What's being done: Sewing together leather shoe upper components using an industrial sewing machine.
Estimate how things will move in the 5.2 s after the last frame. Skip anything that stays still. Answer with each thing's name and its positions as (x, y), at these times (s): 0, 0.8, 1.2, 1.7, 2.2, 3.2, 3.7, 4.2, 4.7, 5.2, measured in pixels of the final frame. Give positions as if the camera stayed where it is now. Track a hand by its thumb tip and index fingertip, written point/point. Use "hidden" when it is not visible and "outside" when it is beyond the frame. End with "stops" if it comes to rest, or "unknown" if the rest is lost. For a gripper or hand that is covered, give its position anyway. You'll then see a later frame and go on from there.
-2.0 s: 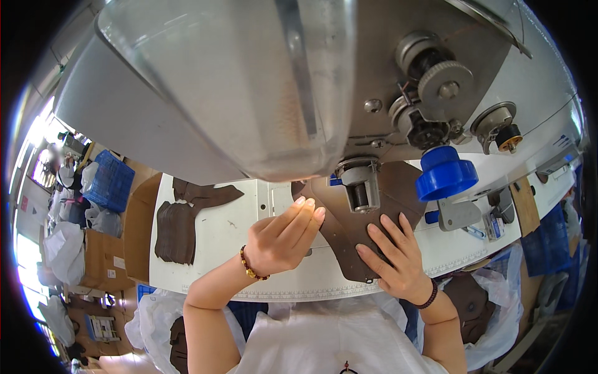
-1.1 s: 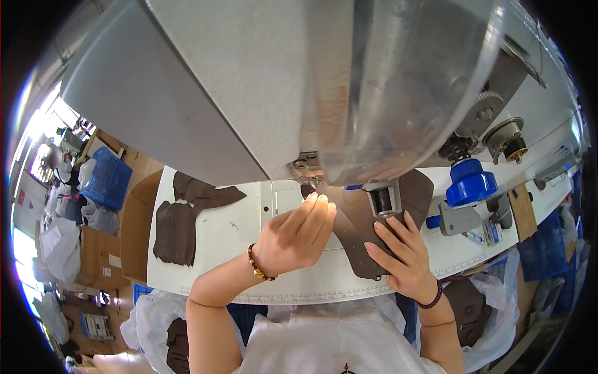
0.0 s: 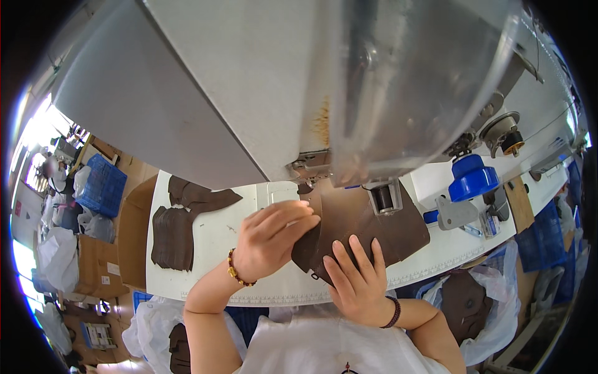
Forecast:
brown leather shoe upper with zipper: (363, 227) (362, 226) (362, 218) (356, 207) (349, 195) (356, 196) (362, 193) (371, 200) stops
left hand: (301, 227)/(312, 217) (302, 229)/(312, 227) (299, 211)/(310, 206) (291, 208)/(302, 195) (357, 247)/(351, 245) (360, 230)/(363, 236) (367, 248)/(374, 230) (304, 225)/(316, 215) (313, 230)/(318, 227) (303, 233)/(312, 229)
right hand: (334, 276)/(331, 256) (332, 279)/(328, 264) (333, 262)/(326, 244) (335, 251)/(333, 224) (361, 247)/(366, 235) (371, 193)/(375, 189) (360, 243)/(350, 220) (349, 245)/(344, 229) (345, 246)/(341, 231) (349, 258)/(338, 244)

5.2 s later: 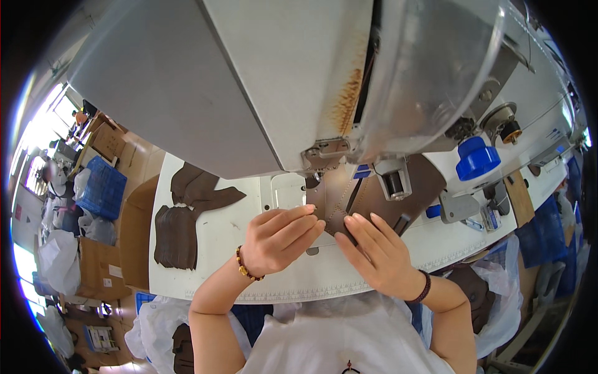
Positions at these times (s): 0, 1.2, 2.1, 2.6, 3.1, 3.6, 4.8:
brown leather shoe upper with zipper: (374, 196) (367, 185) (410, 180) (409, 175) (411, 174) (383, 224) (201, 353)
left hand: (310, 228)/(319, 223) (312, 207)/(320, 199) (304, 198)/(308, 194) (302, 195)/(300, 194) (307, 187)/(301, 196) (351, 253)/(357, 246) (178, 330)/(165, 323)
right hand: (354, 252)/(343, 237) (362, 219)/(350, 202) (366, 203)/(346, 189) (359, 196)/(342, 182) (360, 198)/(339, 179) (405, 273)/(436, 246) (397, 261)/(400, 236)

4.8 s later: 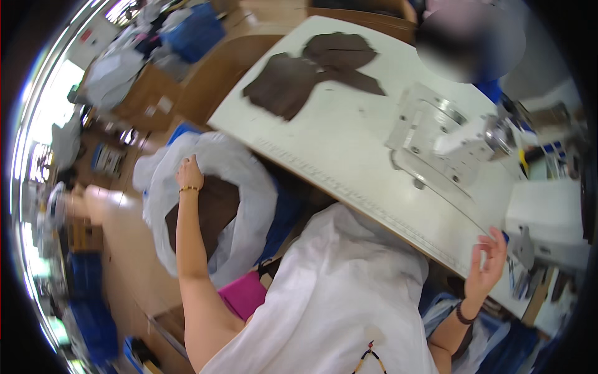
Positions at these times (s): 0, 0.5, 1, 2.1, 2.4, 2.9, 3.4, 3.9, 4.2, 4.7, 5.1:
brown leather shoe upper with round badge: hidden (443, 335) (445, 339) (458, 208) (458, 212) (446, 214) (451, 213) (462, 213) (455, 211) (472, 205) (487, 194)
curved brown leather strip: hidden hidden hidden (433, 150) (436, 171) (437, 168) (445, 166) (448, 170) (451, 165) (452, 166) (450, 146)
left hand: (203, 178)/(194, 163) (376, 165)/(387, 159) (391, 163)/(400, 156) (449, 131)/(466, 129) (464, 148)/(483, 151) (459, 150)/(478, 149) (464, 147)/(484, 145) (467, 147)/(487, 145) (469, 148)/(488, 144) (466, 146)/(488, 139) (469, 152)/(487, 142)
right hand: (476, 247)/(492, 228) (447, 343)/(455, 352) (463, 359)/(462, 358) (485, 170)/(491, 174) (485, 167)/(494, 168) (468, 175)/(479, 159) (487, 170)/(491, 166) (509, 175)/(499, 160) (489, 158)/(488, 143) (502, 150)/(502, 133) (462, 220)/(469, 190)

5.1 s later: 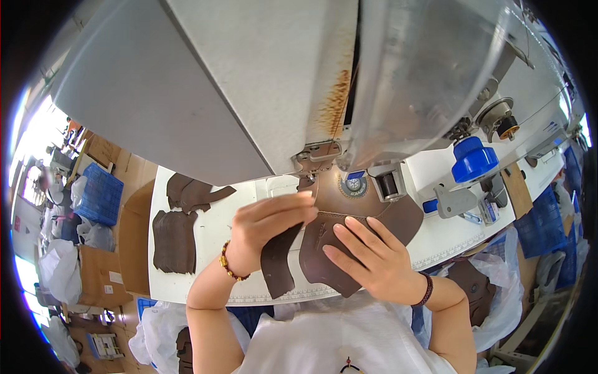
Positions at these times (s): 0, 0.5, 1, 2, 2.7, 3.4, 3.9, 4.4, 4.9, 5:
brown leather shoe upper with round badge: (357, 229) (356, 227) (357, 223) (349, 212) (347, 200) (344, 195) (342, 192) (336, 194) (333, 195) (333, 200)
curved brown leather strip: (278, 245) (303, 249) (306, 250) (316, 221) (321, 222) (324, 213) (324, 206) (314, 200) stops
left hand: (304, 226)/(312, 205) (304, 236)/(312, 221) (304, 232)/(313, 225) (302, 208)/(316, 191) (304, 230)/(315, 217) (306, 219)/(318, 213) (303, 207)/(317, 196) (324, 224)/(336, 219) stops
right hand: (350, 268)/(333, 247) (358, 262)/(338, 245) (357, 268)/(341, 247) (363, 224)/(341, 204) (359, 228)/(341, 215) (364, 223)/(342, 208) (365, 202)/(339, 194) (356, 206)/(341, 202) (361, 211)/(342, 207) (362, 208)/(343, 204)

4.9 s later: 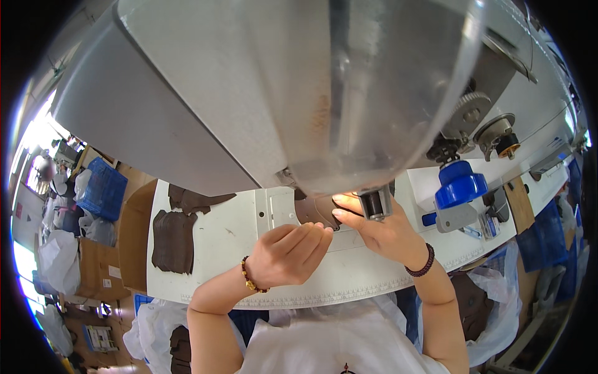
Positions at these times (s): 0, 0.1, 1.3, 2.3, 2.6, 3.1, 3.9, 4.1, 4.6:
brown leather shoe upper with round badge: (329, 206) (329, 211) (349, 208) (353, 229) (353, 229) (373, 223) (366, 274) (364, 269) (349, 239)
curved brown leather strip: (308, 209) (310, 211) hidden hidden hidden (337, 231) hidden hidden hidden
left hand: (317, 234)/(325, 229) (319, 234)/(327, 229) (303, 214)/(312, 208) (297, 201)/(299, 198) (294, 203)/(301, 198) (355, 268)/(362, 239) (355, 345)/(371, 317) (365, 347)/(372, 325) (287, 228)/(287, 231)
right hand: (357, 223)/(337, 218) (358, 219)/(339, 215) (348, 212)/(337, 199) (352, 228)/(349, 198) (355, 225)/(350, 199) (391, 244)/(386, 225) (397, 262)/(390, 237) (413, 245)/(412, 216) (351, 208)/(368, 178)

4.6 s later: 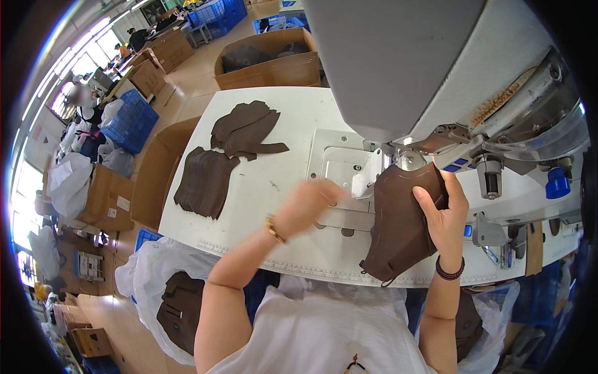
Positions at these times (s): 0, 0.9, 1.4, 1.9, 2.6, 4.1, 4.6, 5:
brown leather shoe upper with round badge: (404, 223) (414, 225) (407, 226) (412, 228) (408, 230) (410, 226) (416, 210) (426, 214)
curved brown leather strip: hidden (242, 190) (371, 229) (390, 222) (388, 223) (405, 221) (368, 169) (382, 172)
left hand: (340, 195)/(337, 200) (250, 153)/(251, 148) (345, 194)/(370, 170) (375, 192)/(386, 186) (367, 196)/(384, 186) (374, 188)/(391, 179) (384, 175)/(386, 165) (381, 204)/(394, 192)
right hand: (416, 194)/(434, 171) (428, 188)/(441, 169) (422, 184)/(432, 172) (424, 189)/(426, 183) (414, 190)/(418, 179) (416, 196)/(408, 187) (411, 252)/(415, 219) (413, 256)/(414, 242)

